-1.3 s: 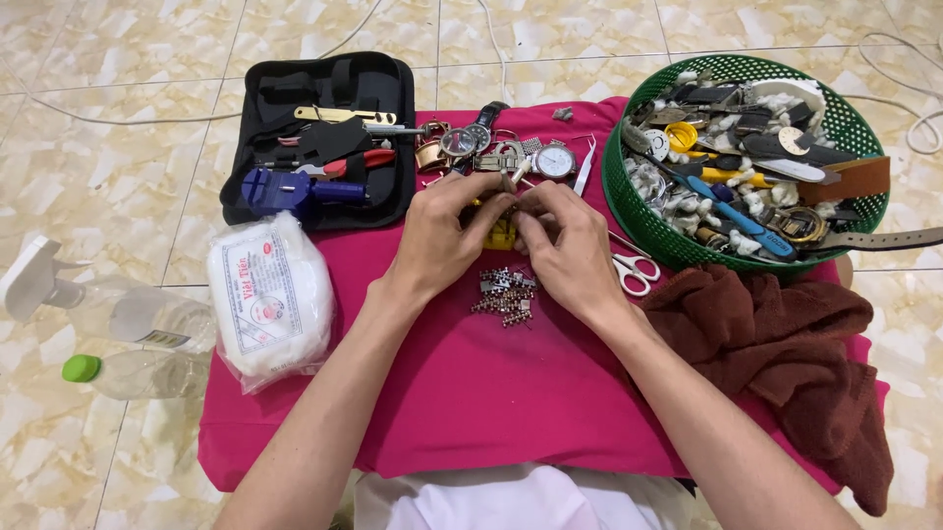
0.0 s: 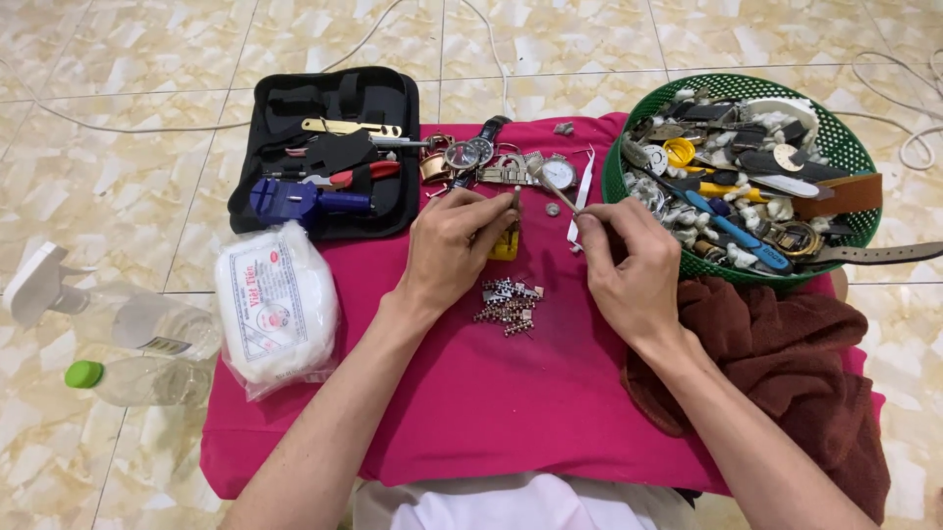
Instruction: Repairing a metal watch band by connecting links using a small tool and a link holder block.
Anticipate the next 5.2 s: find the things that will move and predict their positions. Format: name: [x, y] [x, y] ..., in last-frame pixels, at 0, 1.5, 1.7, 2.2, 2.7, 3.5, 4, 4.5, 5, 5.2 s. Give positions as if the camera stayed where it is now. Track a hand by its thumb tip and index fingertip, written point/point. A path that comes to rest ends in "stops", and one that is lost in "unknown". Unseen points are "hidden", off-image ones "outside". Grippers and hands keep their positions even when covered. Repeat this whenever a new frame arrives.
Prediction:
small watchmaker's hammer: [567, 202] [557, 216] [547, 225] [512, 200] stops
metal pin punch: [516, 197] [494, 191] [476, 178] [442, 159] [467, 174] [488, 180] [478, 164] [458, 146] [493, 187] [493, 189]
metal watch band section: [505, 233] [498, 220] [487, 214] [465, 203] [481, 218] [484, 230] [488, 223] [486, 218] [496, 224] [495, 224]
left hand: [511, 211]/[514, 196] [500, 206]/[502, 193] [483, 191]/[491, 180] [451, 173]/[461, 169] [479, 191]/[479, 191] [500, 189]/[501, 188] [488, 179]/[490, 179] [471, 160]/[470, 163] [495, 201]/[498, 192] [496, 202]/[499, 192]
right hand: [584, 212]/[577, 218] [574, 226]/[569, 220] [558, 231]/[558, 223] [512, 241]/[514, 242] [505, 234]/[507, 228] [508, 232]/[512, 228] [514, 217]/[509, 211] stops

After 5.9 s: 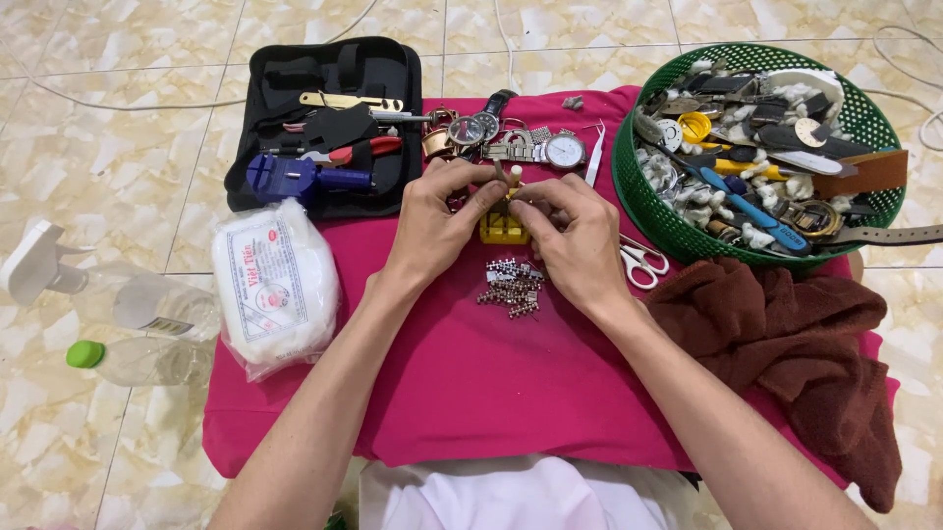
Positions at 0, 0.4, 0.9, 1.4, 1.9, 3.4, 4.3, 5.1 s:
small watchmaker's hammer: [517, 178] [517, 178] [517, 178] [517, 178] [517, 178] [517, 178] [557, 190] [556, 200]
right hand: [521, 204]/[517, 198] [523, 205]/[519, 198] [521, 206]/[519, 200] [522, 207]/[520, 202] [523, 206]/[519, 199] [521, 207]/[517, 200] [568, 198]/[565, 192] [582, 214]/[568, 201]

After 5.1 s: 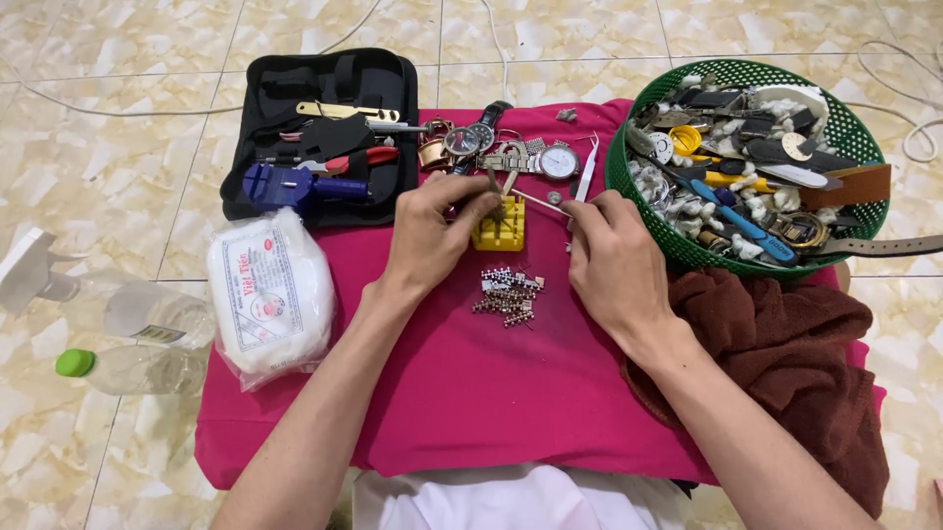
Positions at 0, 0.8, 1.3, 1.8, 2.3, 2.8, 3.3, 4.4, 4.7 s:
small watchmaker's hammer: [554, 208] [510, 190] stops
metal pin punch: [492, 181] [463, 152] [461, 157] [485, 171] [477, 156] [475, 164] [480, 171] stops
metal watch band section: [494, 213] [480, 196] [476, 201] [484, 218] [480, 213] [483, 209] [486, 212] [489, 217] [491, 218]
left hand: [496, 198]/[498, 186] [476, 170]/[480, 163] [474, 175]/[476, 168] [490, 193]/[494, 186] [485, 173]/[485, 178] [486, 179]/[486, 178] [487, 182]/[491, 181] [486, 182]/[488, 180] [485, 191]/[491, 185]
right hand: [579, 221]/[565, 209] [498, 216]/[503, 215] [530, 266]/[532, 260] [502, 224]/[506, 224] [503, 235]/[511, 238] [503, 223]/[502, 215] [506, 219]/[503, 203] [508, 219]/[508, 213] [508, 217]/[506, 211]

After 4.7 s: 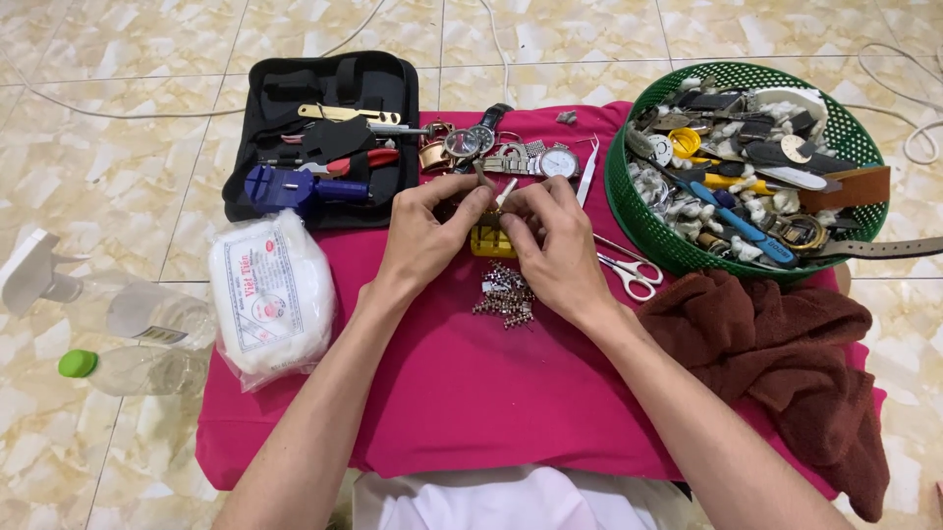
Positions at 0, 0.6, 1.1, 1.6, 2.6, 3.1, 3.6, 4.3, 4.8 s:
small watchmaker's hammer: [507, 191] [507, 191] [507, 191] [507, 191] [507, 191] [507, 191] [543, 210] [553, 207] [567, 194]
metal pin punch: [480, 177] [481, 180] [484, 179] [487, 180] [484, 181] [481, 182] [499, 189] stops
left hand: [484, 192]/[491, 186] [486, 199]/[492, 190] [487, 194]/[493, 189] [491, 195]/[495, 186] [496, 196]/[500, 190] [491, 194]/[498, 188] [499, 201]/[506, 192] [500, 210]/[506, 192] [497, 210]/[506, 192]
right hand: [508, 218]/[506, 212] [510, 217]/[508, 213] [507, 220]/[507, 214] [507, 221]/[505, 214] [508, 219]/[508, 214] [510, 218]/[508, 212] [545, 213]/[540, 204] [567, 213]/[565, 215] [588, 202]/[577, 199]

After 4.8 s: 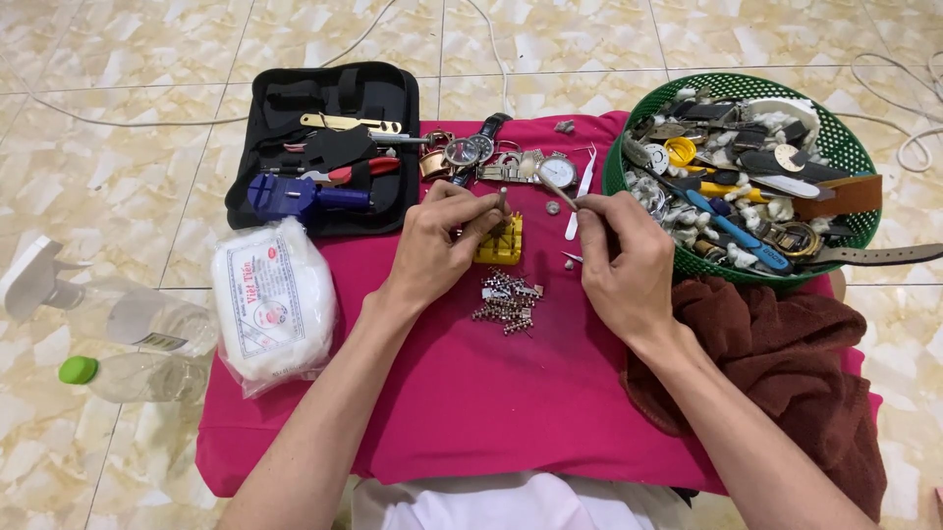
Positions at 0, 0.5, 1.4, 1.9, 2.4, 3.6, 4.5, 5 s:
small watchmaker's hammer: [564, 199] [559, 201] [561, 197] [565, 195] [545, 222] [510, 196] stops
metal pin punch: [502, 197] [502, 198] [503, 200] [502, 204] [484, 192] [472, 176] [466, 155] [448, 154]
metal watch band section: [498, 228] [497, 230] [498, 231] [498, 231] [488, 221] [481, 223] [482, 219] [485, 217]
left hand: [496, 215]/[504, 197] [495, 216]/[503, 199] [496, 219]/[502, 201] [495, 220]/[503, 204] [492, 207]/[494, 194] [488, 188]/[487, 183] [473, 168]/[473, 167] [463, 165]/[466, 164]
right hand: [585, 207]/[574, 204] [576, 207]/[567, 204] [585, 199]/[579, 201] [588, 201]/[576, 199] [555, 230]/[557, 222] [500, 228]/[508, 230] [507, 220]/[509, 215] [509, 216]/[511, 213]

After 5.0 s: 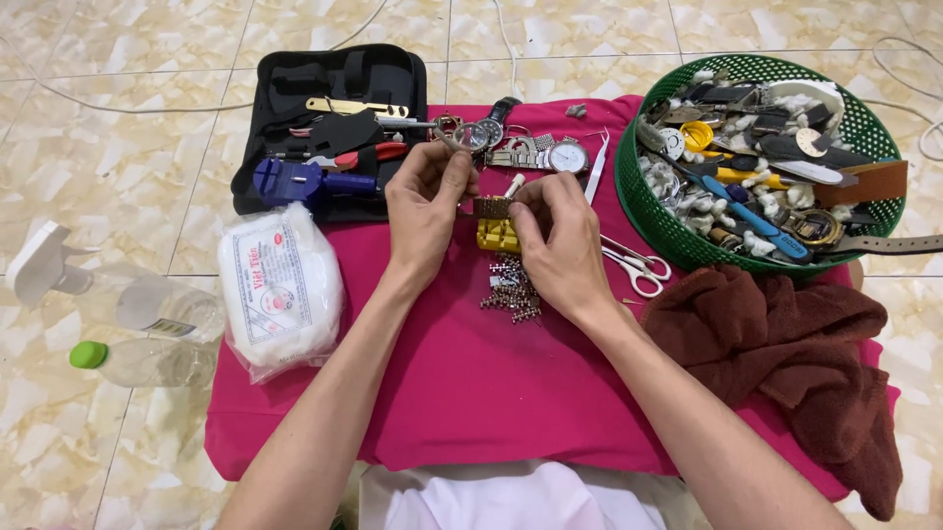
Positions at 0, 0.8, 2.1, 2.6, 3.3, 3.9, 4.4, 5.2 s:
small watchmaker's hammer: [516, 185] [516, 185] [516, 185] [556, 214] [569, 188] [576, 191] [550, 213] [516, 199]
metal pin punch: [452, 143] [496, 174] [504, 179] [508, 181] [507, 186] [509, 195] [473, 167] [458, 155]
metal watch band section: [491, 208] [500, 214] [505, 214] [505, 217] [502, 220] [503, 222] [484, 204] [476, 201]
left hand: [468, 154]/[471, 153] [500, 187]/[508, 176] [502, 197]/[509, 181] [507, 201]/[516, 187] [505, 205]/[513, 192] [503, 212]/[512, 198] [478, 180]/[489, 172] [473, 173]/[478, 169]
right hand: [515, 207]/[517, 203] [518, 214]/[520, 211] [516, 215]/[520, 212] [572, 226]/[580, 216] [596, 209]/[584, 204] [608, 209]/[600, 203] [571, 224]/[571, 215] [514, 238]/[518, 236]

